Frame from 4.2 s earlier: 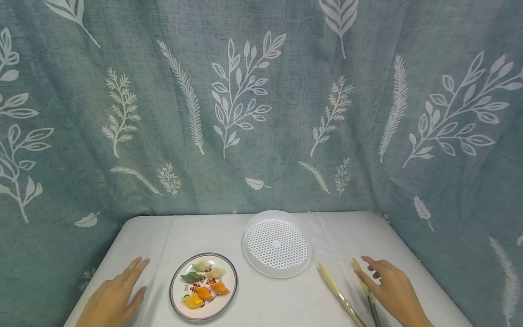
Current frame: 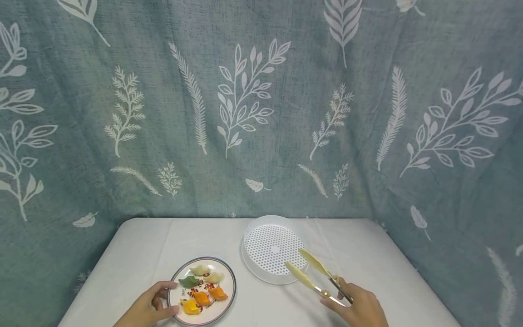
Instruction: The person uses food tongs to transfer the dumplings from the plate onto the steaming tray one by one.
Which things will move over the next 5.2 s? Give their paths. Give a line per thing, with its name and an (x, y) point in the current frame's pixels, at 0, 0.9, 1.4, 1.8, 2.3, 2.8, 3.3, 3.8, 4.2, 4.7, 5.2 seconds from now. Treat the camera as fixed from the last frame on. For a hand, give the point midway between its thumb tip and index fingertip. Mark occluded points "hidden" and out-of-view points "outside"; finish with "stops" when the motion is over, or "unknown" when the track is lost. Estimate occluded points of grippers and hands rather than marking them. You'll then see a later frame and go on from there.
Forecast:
metal food tongs with pale yellow tips: (324, 283) (289, 282) (268, 280) (258, 289) (253, 291) (252, 290) (258, 284) (274, 268) (289, 253) (296, 244) (301, 241)
orange dumpling: (217, 294) (217, 294) (217, 294) (217, 294) (217, 294) (218, 281) (223, 271) (239, 251) (257, 234) (268, 225) (275, 222)
left hand: (189, 292) (188, 282) stops
right hand: (332, 293) (298, 291) (277, 282) (268, 286) (259, 291) (260, 291) (266, 281) (283, 265) (297, 254) (304, 244) (308, 240)

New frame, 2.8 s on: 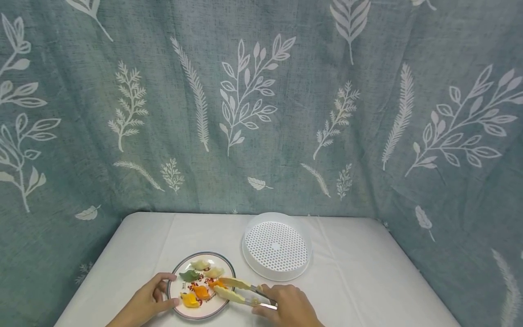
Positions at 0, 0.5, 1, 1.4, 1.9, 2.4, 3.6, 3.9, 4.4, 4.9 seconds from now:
metal food tongs with pale yellow tips: (253, 296) (259, 290) (276, 273) (292, 258) (300, 248) (305, 245) (305, 244) (304, 243) (304, 243) (295, 249)
orange dumpling: (217, 285) (222, 275) (239, 254) (259, 236) (270, 227) (278, 225) (281, 227) stops
right hand: (261, 297) (268, 287) (286, 270) (301, 258) (308, 248) (313, 244) (312, 242) (311, 242) (312, 243) (302, 248)

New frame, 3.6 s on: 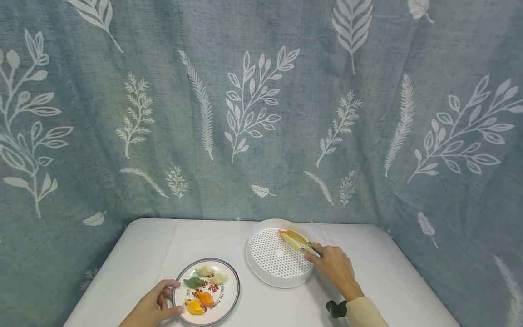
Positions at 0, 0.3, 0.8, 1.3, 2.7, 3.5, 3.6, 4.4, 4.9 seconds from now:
metal food tongs with pale yellow tips: (309, 250) (308, 250) (308, 249) (298, 255) (257, 282) (251, 284) (251, 284) (256, 297) (265, 289)
pale cream dumpling: (218, 280) (218, 280) (218, 280) (218, 280) (218, 280) (217, 274) (217, 274) (219, 281) (227, 272)
right hand: (315, 248) (315, 248) (315, 249) (305, 255) (267, 282) (261, 285) (260, 285) (266, 300) (274, 288)

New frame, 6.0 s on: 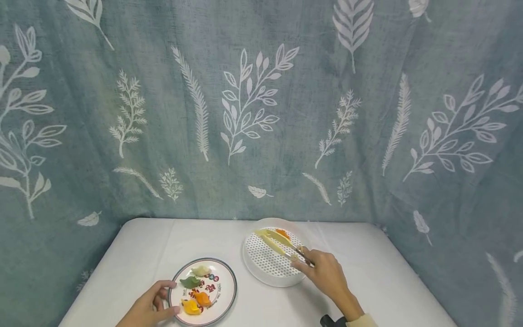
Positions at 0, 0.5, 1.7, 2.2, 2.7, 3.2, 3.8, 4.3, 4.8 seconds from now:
metal food tongs with pale yellow tips: (294, 253) (298, 251) (294, 252) (296, 250) (291, 257) (272, 278) (262, 298) (252, 314) (248, 314)
pale cream dumpling: (261, 233) (268, 231) (271, 238) stops
right hand: (302, 253) (304, 250) (301, 252) (302, 251) (296, 260) (279, 277) (267, 296) (258, 311) (254, 312)

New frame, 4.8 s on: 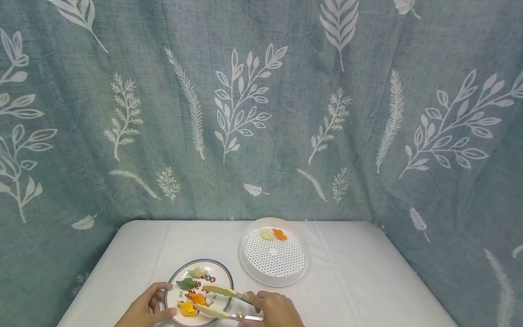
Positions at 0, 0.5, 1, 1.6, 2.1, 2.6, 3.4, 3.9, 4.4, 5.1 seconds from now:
metal food tongs with pale yellow tips: (241, 307) (238, 306) (237, 305) (246, 294) (260, 286) (271, 276) (288, 265) (295, 262) (300, 261) (301, 259)
orange dumpling: (199, 300) (199, 300) (198, 294) (209, 280) (223, 268) (238, 256) (257, 243) (270, 243) (278, 243) (279, 244)
right hand: (247, 305) (245, 306) (244, 305) (254, 292) (267, 283) (279, 275) (295, 263) (302, 261) (309, 261) (310, 260)

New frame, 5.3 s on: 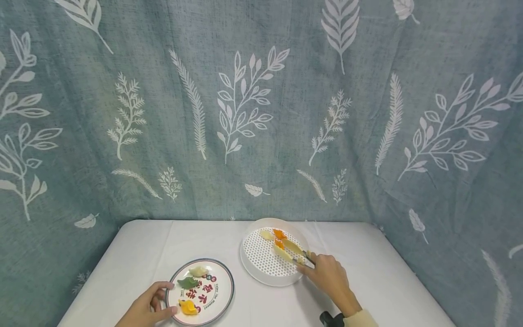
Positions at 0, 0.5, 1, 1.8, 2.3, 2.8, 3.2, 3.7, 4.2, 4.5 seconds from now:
metal food tongs with pale yellow tips: (300, 258) (299, 257) (291, 258) (264, 275) (248, 290) (239, 303) (234, 312) (230, 312) stops
right hand: (309, 260) (308, 259) (298, 262) (272, 278) (258, 291) (248, 301) (242, 308) (238, 308) (234, 309) (234, 309)

